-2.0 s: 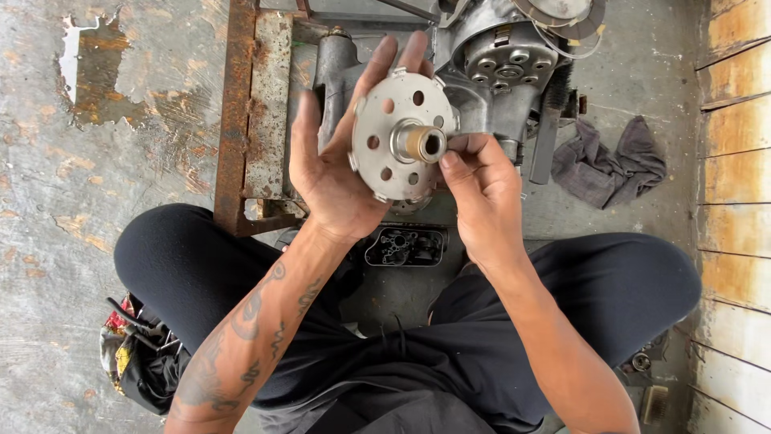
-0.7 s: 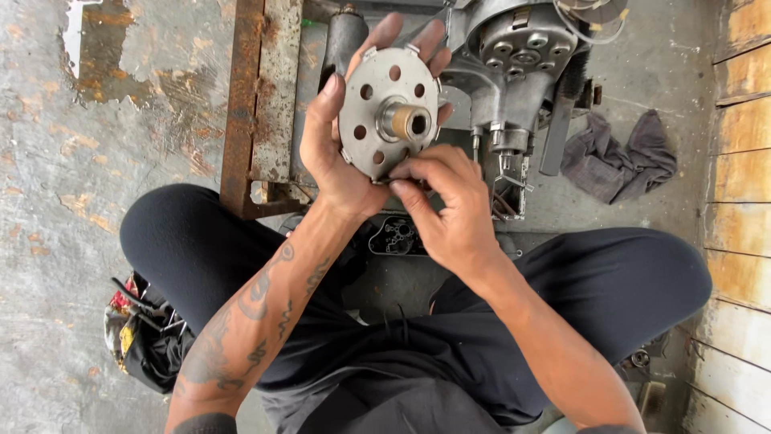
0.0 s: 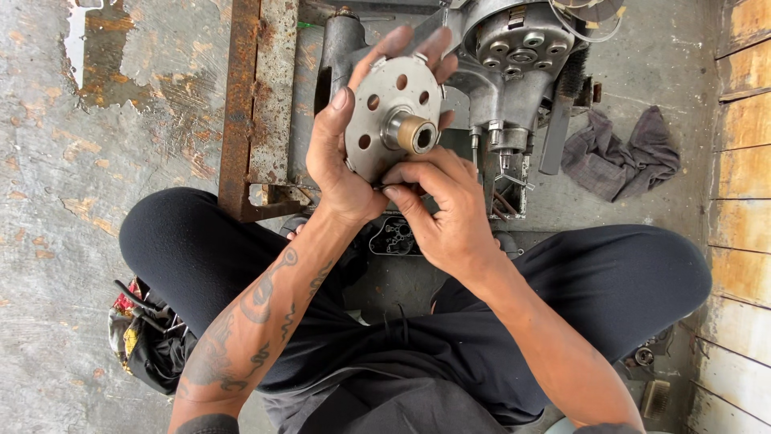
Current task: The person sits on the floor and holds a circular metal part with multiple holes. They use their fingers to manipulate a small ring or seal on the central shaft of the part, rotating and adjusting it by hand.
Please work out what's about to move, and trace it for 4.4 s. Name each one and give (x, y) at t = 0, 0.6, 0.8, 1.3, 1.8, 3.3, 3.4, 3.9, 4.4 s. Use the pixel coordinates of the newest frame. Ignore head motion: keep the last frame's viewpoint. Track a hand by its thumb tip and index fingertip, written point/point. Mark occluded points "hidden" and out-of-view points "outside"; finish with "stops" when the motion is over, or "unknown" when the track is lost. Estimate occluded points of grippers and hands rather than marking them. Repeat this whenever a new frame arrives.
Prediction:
perforated metal disc with central shaft: (393, 118) (383, 121) (386, 120) (381, 107) (402, 117) (379, 111) (383, 111) (390, 117) (390, 123)
small dark piece of sandpaper: (378, 184) (387, 154) (390, 153) (370, 170) (444, 147) (383, 182) (381, 180) (376, 182) (387, 181)
left hand: (347, 99)/(406, 34) (330, 92)/(383, 36) (336, 93)/(386, 34) (324, 81)/(378, 25) (286, 80)/(404, 2) (285, 83)/(378, 16) (290, 83)/(382, 16) (302, 73)/(395, 31) (305, 71)/(405, 46)
right hand: (389, 186)/(388, 184) (397, 160)/(397, 158) (401, 159)/(400, 160) (382, 177)/(381, 172) (447, 155)/(446, 145) (392, 182)/(393, 175) (388, 179)/(391, 176) (390, 177)/(383, 174) (399, 174)/(394, 171)

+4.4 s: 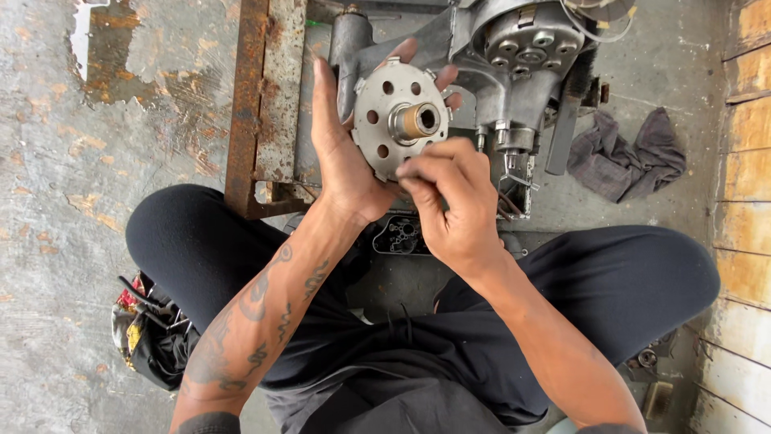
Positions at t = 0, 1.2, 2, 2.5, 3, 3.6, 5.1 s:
small dark piece of sandpaper: (396, 178) (414, 149) (394, 168) (437, 153) (442, 139) (393, 175) (427, 157)
left hand: (316, 67)/(416, 43) (331, 95)/(392, 32) (345, 96)/(400, 35) (347, 99)/(392, 20) (339, 78)/(409, 26) (349, 84)/(410, 33) (339, 90)/(390, 18)
right hand: (409, 172)/(403, 169) (422, 155)/(424, 155) (404, 173)/(406, 170) (441, 158)/(433, 156) (449, 144)/(453, 135) (403, 180)/(401, 177) (433, 163)/(432, 154)

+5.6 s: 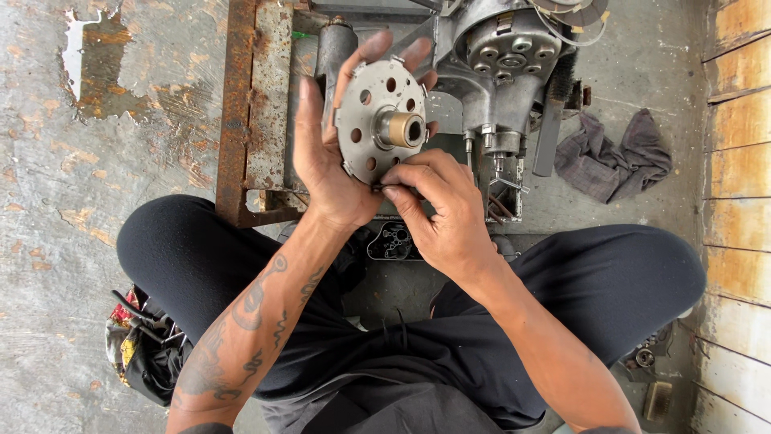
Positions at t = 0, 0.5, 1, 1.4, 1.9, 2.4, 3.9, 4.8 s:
small dark piece of sandpaper: (378, 184) (372, 181) (376, 175) (373, 184) (377, 174) (392, 177) (380, 187) (404, 169)
left hand: (304, 88)/(386, 41) (323, 87)/(388, 46) (325, 84)/(387, 44) (325, 84)/(387, 44) (347, 103)/(390, 52) (334, 100)/(377, 47) (302, 80)/(412, 35) (317, 76)/(394, 26)
right hand: (388, 186)/(387, 181) (379, 182)/(380, 179) (388, 178)/(385, 172) (381, 183)/(381, 182) (386, 178)/(385, 173) (402, 180)/(400, 174) (388, 188)/(388, 182) (415, 170)/(415, 166)

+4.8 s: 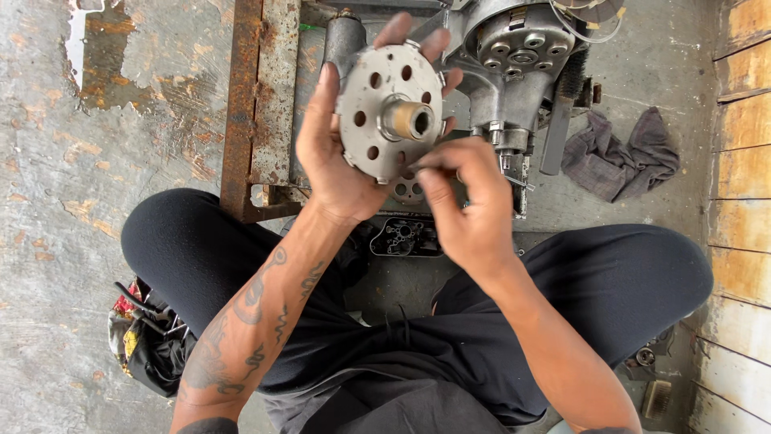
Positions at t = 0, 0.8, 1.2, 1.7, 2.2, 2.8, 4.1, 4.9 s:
small dark piece of sandpaper: (413, 168) (412, 160) (409, 159) (384, 181) (380, 186) (418, 161) (393, 171) (381, 182)
left hand: (328, 71)/(407, 20) (340, 94)/(401, 31) (343, 94)/(402, 29) (327, 80)/(404, 21) (325, 87)/(409, 27) (331, 85)/(384, 13) (342, 96)/(389, 29) (327, 86)/(391, 26)
right hand: (424, 168)/(425, 164) (421, 164)/(424, 162) (419, 162)/(421, 158) (395, 183)/(394, 182) (395, 186)/(394, 187) (423, 169)/(421, 166) (403, 171)/(401, 169) (395, 184)/(391, 181)

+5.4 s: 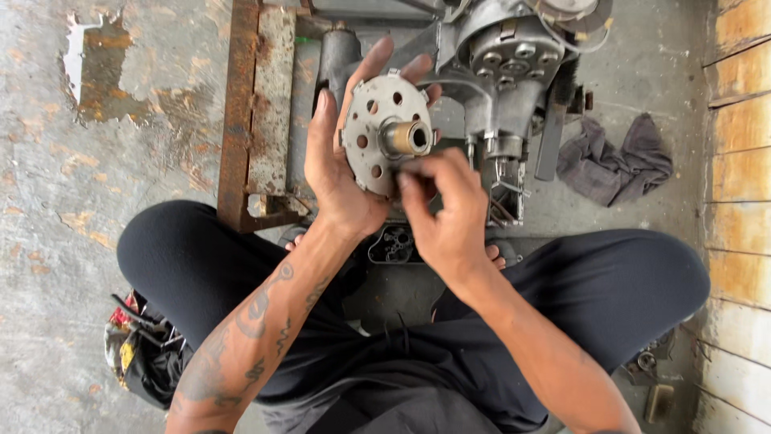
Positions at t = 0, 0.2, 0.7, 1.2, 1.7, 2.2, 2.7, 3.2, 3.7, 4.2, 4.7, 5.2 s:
perforated metal disc with central shaft: (385, 134) (389, 135) (388, 135) (384, 130) (389, 131) (395, 133) (396, 137) (365, 119) (387, 127) (386, 127) (386, 128) (365, 120)
small dark piece of sandpaper: (396, 171) (391, 176) (393, 176) (382, 183) (367, 192) (372, 189) (374, 188) (412, 172) (420, 164) (380, 194) (381, 194) (374, 194)
left hand: (323, 102)/(389, 47) (328, 101)/(393, 48) (332, 105)/(389, 55) (335, 110)/(384, 42) (347, 120)/(395, 48) (354, 121)/(401, 53) (357, 123)/(401, 58) (309, 109)/(346, 18) (304, 93)/(404, 34) (301, 91)/(409, 33) (304, 89)/(411, 35) (286, 74)/(376, 37)
right hand: (405, 172)/(406, 173) (401, 180)/(397, 181) (401, 177)/(401, 177) (391, 187)/(391, 183) (380, 196)/(379, 191) (383, 193)/(382, 188) (386, 191)/(385, 186) (412, 179)/(412, 170) (425, 171)/(425, 166) (387, 195)/(389, 187) (387, 195)/(393, 185) (384, 192)/(382, 191)

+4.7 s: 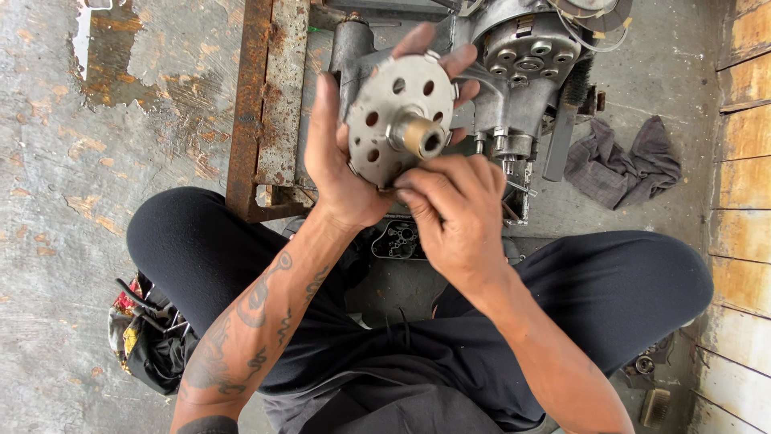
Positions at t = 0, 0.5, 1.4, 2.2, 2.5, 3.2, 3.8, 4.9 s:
perforated metal disc with central shaft: (400, 122) (378, 113) (394, 120) (392, 113) (402, 121) (401, 128) stops
small dark piece of sandpaper: (392, 188) (385, 188) (396, 179) (445, 143) (441, 150) (406, 167) (389, 183) (442, 160)
left hand: (321, 79)/(429, 28) (301, 63)/(392, 29) (319, 69)/(415, 34) (319, 64)/(412, 28) (347, 90)/(407, 23) (359, 99)/(411, 40) (366, 100)/(419, 44) (323, 88)/(412, 34)
right hand: (397, 189)/(403, 180) (394, 186)/(392, 185) (405, 184)/(407, 178) (454, 148)/(455, 145) (448, 156)/(447, 155) (415, 170)/(416, 166) (400, 187)/(400, 180) (446, 166)/(445, 159)

